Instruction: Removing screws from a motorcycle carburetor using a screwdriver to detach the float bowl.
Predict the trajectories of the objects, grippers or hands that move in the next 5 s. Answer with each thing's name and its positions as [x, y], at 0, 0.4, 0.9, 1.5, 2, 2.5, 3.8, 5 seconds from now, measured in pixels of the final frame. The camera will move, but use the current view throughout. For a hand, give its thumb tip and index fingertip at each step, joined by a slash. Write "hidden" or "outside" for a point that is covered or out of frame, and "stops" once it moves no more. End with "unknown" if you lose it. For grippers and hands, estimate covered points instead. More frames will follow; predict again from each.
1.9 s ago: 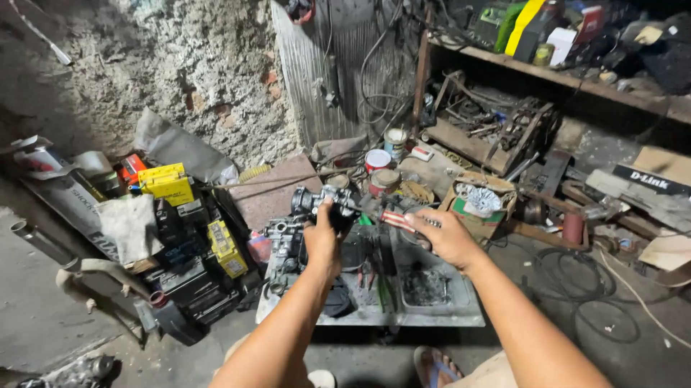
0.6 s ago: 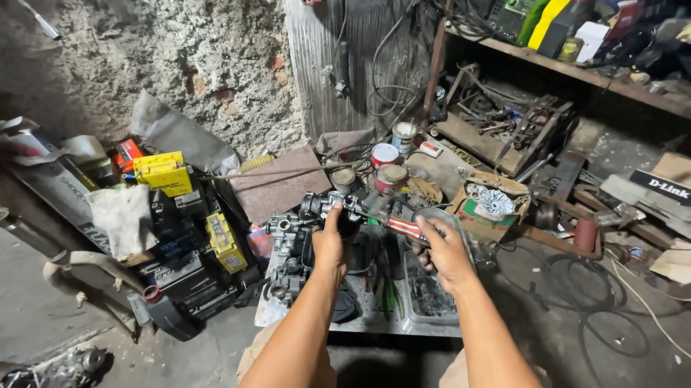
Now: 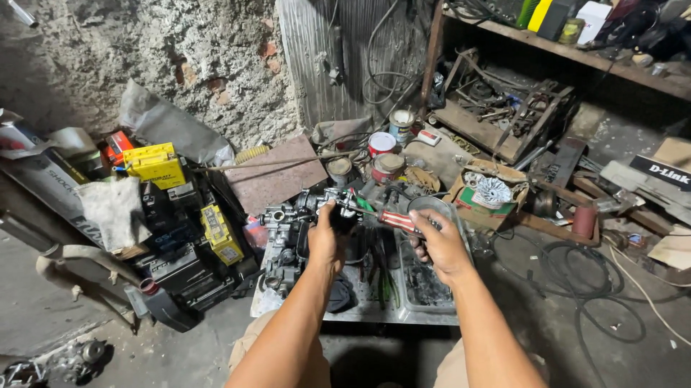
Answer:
right hand: [411, 213]/[411, 219] [410, 217]/[407, 218] [407, 222]/[410, 217] [418, 212]/[414, 218] [421, 209]/[413, 221] [418, 214]/[414, 219] [415, 217]/[416, 204] [416, 218]/[409, 224]

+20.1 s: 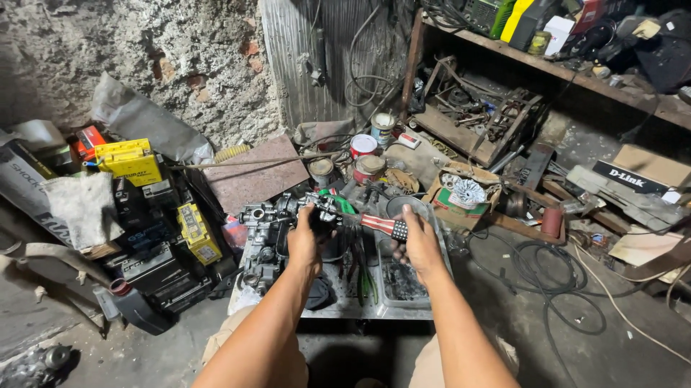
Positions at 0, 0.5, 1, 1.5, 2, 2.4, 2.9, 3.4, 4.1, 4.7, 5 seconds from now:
right hand: [405, 208]/[393, 223] [401, 209]/[394, 214] [397, 212]/[394, 209] [397, 214]/[390, 217] [404, 209]/[392, 222] [392, 214]/[392, 213] [390, 216]/[388, 219] [387, 215]/[391, 212] [391, 216]/[392, 213] [393, 213]/[391, 213] [402, 209]/[391, 219]

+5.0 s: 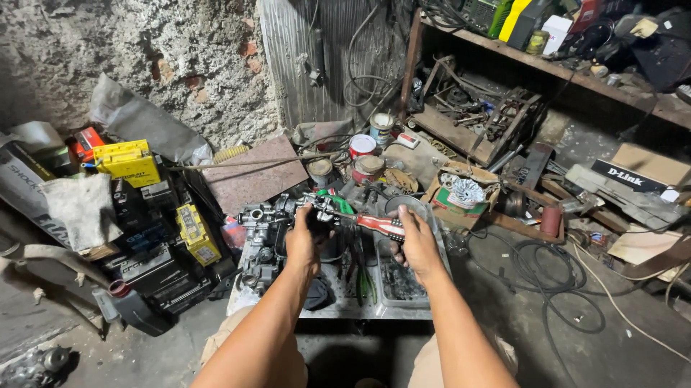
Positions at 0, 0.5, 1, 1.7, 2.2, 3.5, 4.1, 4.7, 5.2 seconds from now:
right hand: [401, 209]/[390, 219] [391, 213]/[387, 215] [392, 215]/[389, 211] [388, 219]/[387, 212] [394, 215]/[384, 220] [391, 213]/[384, 216] [384, 219]/[384, 211] [406, 205]/[385, 218] [390, 215]/[386, 217]

